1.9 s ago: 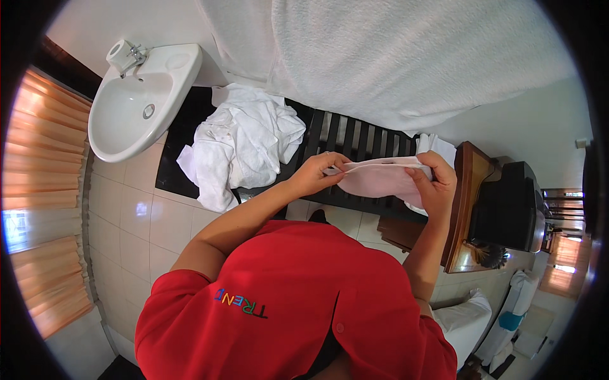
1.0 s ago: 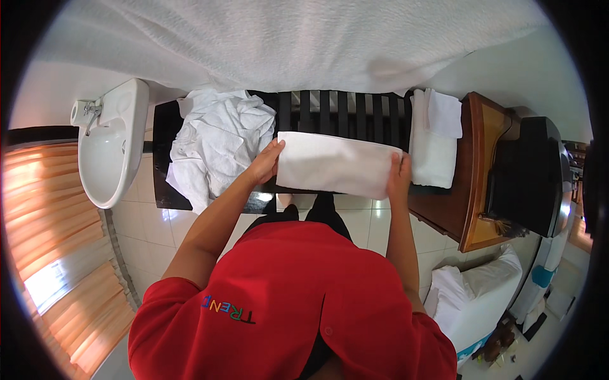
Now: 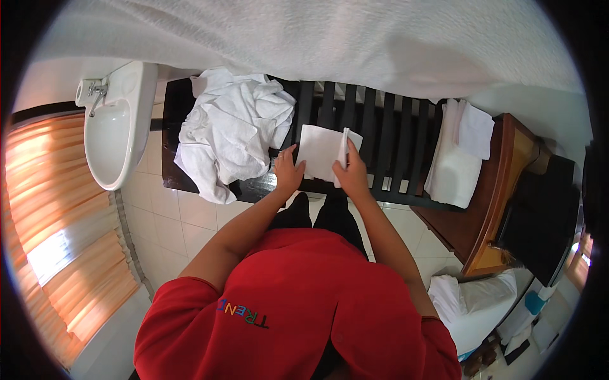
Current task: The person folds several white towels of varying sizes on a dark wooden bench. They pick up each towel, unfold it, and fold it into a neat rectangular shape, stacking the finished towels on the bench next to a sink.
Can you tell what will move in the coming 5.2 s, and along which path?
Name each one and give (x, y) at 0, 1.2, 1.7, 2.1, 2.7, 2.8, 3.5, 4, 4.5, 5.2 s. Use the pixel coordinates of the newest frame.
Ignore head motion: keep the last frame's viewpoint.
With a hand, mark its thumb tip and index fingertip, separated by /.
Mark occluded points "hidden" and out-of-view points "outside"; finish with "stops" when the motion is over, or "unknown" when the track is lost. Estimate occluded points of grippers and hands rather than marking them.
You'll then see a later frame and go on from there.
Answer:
small white towel: (326, 154) (318, 156) (345, 173) (420, 173) (455, 166) (461, 160) (476, 126) stops
left hand: (304, 163)/(296, 148) (299, 151)/(302, 151) (326, 164)/(334, 149) (395, 169)/(404, 149) (435, 157)/(434, 151) (439, 151)/(438, 145) (447, 138)/(453, 114) (415, 163)/(418, 152) (263, 149)/(249, 139) (225, 144)/(213, 142)
right hand: (337, 164)/(348, 139) (323, 156)/(329, 151) (363, 191)/(374, 167) (450, 172)/(430, 162) (471, 165)/(471, 165) (479, 160)/(478, 159) (463, 125)/(472, 112) (455, 127)/(463, 114) (359, 172)/(360, 158) (291, 176)/(290, 163)

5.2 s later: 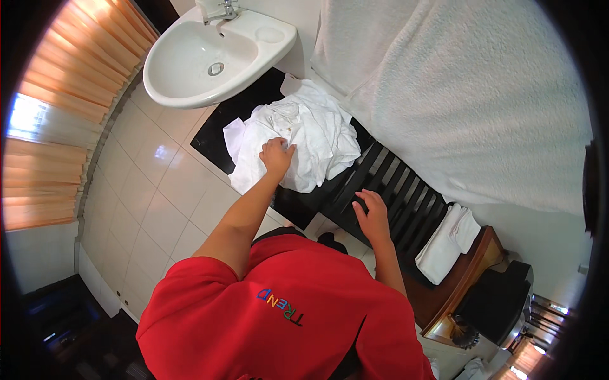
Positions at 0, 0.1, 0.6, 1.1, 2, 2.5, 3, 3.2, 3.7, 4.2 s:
small white towel: (278, 152) (279, 150) (338, 190) (392, 199) (372, 221) (364, 220) (364, 220) (367, 220) (382, 218) (398, 210)
left hand: (292, 149)/(284, 140) (296, 149)/(289, 143) (331, 190)/(328, 183) (339, 167)/(338, 162) (347, 192)/(344, 188) (352, 178)/(350, 173) (346, 204)/(350, 196) (346, 204)/(350, 197) (357, 197)/(354, 199) (380, 200)/(384, 178)
right hand: (356, 204)/(360, 195) (355, 203)/(359, 193) (353, 193)/(359, 169) (450, 196)/(448, 190) (399, 249)/(398, 248) (395, 239)/(399, 240) (375, 214)/(377, 213) (377, 216)/(381, 215) (411, 220)/(410, 215) (411, 226)/(420, 217)

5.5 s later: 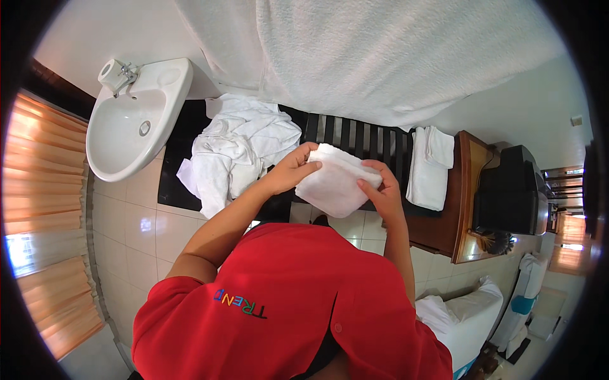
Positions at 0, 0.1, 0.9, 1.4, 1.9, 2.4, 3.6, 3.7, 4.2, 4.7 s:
small white towel: (337, 180) (336, 181) (344, 183) (371, 199) (443, 177) (450, 144) stops
small white towel: (300, 169) (300, 169) (300, 169) (300, 169) (333, 179) (325, 179) (346, 175) (368, 178) (369, 146) (397, 173)
left hand: (321, 168)/(326, 151) (321, 168)/(326, 145) (321, 165)/(317, 160) (355, 182)/(356, 169) (354, 177)/(357, 169) (352, 181)/(351, 172) (362, 164)/(359, 160) (373, 163)/(371, 158) (350, 139)/(351, 133) (392, 168)/(406, 153)
right hand: (361, 181)/(365, 162) (357, 185)/(361, 173) (364, 181)/(373, 178) (361, 201)/(363, 180) (437, 175)/(432, 172) (431, 161)/(431, 148) (395, 164)/(394, 148) (391, 164)/(390, 145) (419, 160)/(415, 157) (423, 153)/(413, 139)

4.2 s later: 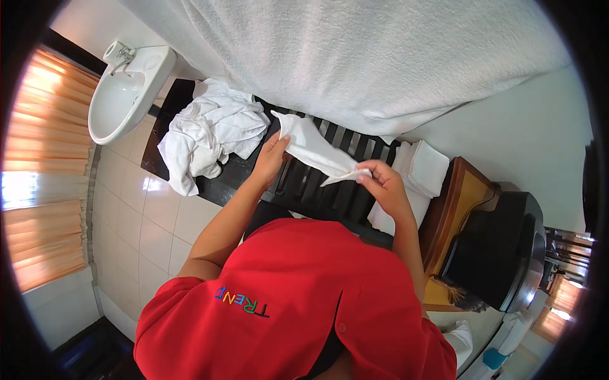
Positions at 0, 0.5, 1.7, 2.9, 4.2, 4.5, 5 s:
small white towel: (317, 150) (337, 187) (350, 188) (365, 172) (353, 184) (352, 191) (370, 184)
left hand: (291, 139)/(298, 132) (320, 179)/(348, 165) (352, 174)/(356, 173) (311, 136)/(329, 139) (338, 161)/(349, 157) (335, 161)/(347, 158) (352, 161)/(359, 153)
right hand: (361, 177)/(358, 172) (365, 169)/(361, 150) (377, 178)/(382, 157) (417, 160)/(418, 158) (379, 190)/(390, 178) (381, 185)/(393, 174) (384, 179)/(385, 175)

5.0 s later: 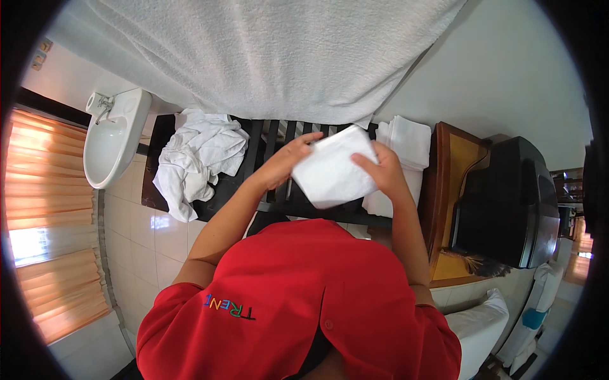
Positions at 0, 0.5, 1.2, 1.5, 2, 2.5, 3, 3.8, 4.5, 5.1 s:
small white towel: (336, 167) (353, 175) (414, 138) stops
small white towel: hidden hidden hidden hidden hidden (185, 167) (195, 167) (214, 183) (201, 164) (257, 186)
left hand: (315, 150)/(325, 142) (335, 183)/(338, 162) (290, 179)/(287, 168) (287, 184)/(286, 174) (226, 180)/(218, 172) (198, 161)/(191, 156) (205, 186)/(207, 175) (186, 162)/(177, 152) (197, 165)/(195, 159) (190, 156)/(189, 148)
right hand: (354, 160)/(356, 156) (374, 170)/(368, 168) (402, 158)/(401, 144) (396, 138)/(410, 127) (359, 150)/(362, 143) (284, 170)/(289, 170) (199, 174)/(206, 157) (224, 170)/(228, 170) (217, 154)/(219, 154) (274, 192)/(290, 182)

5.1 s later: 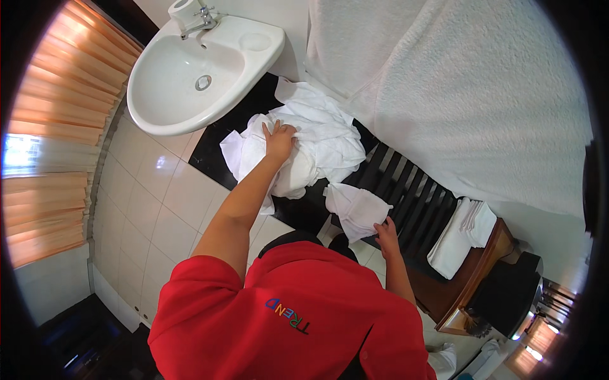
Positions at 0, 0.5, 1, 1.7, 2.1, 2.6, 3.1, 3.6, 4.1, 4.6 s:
small white towel: (358, 209) (361, 235) stops
small white towel: (300, 138) (334, 181) (399, 200) (366, 215) (362, 209) (367, 209) (392, 227) (395, 204) (405, 214) (418, 251)
left hand: (293, 141)/(296, 131) (337, 194)/(342, 184) (344, 156)/(349, 153) (336, 192)/(335, 191) (339, 178)/(336, 169) (347, 227)/(362, 212) (356, 209)/(357, 207) (385, 191)/(387, 189) (398, 210)/(405, 201) (406, 246)/(415, 236)
right hand: (375, 224)/(386, 216) (337, 199)/(342, 183) (439, 218)/(449, 219) (398, 235)/(399, 232) (395, 217)/(404, 211) (382, 239)/(388, 231) (441, 222)/(441, 219) (416, 219)/(421, 217) (398, 233)/(408, 218) (437, 256)/(442, 251)

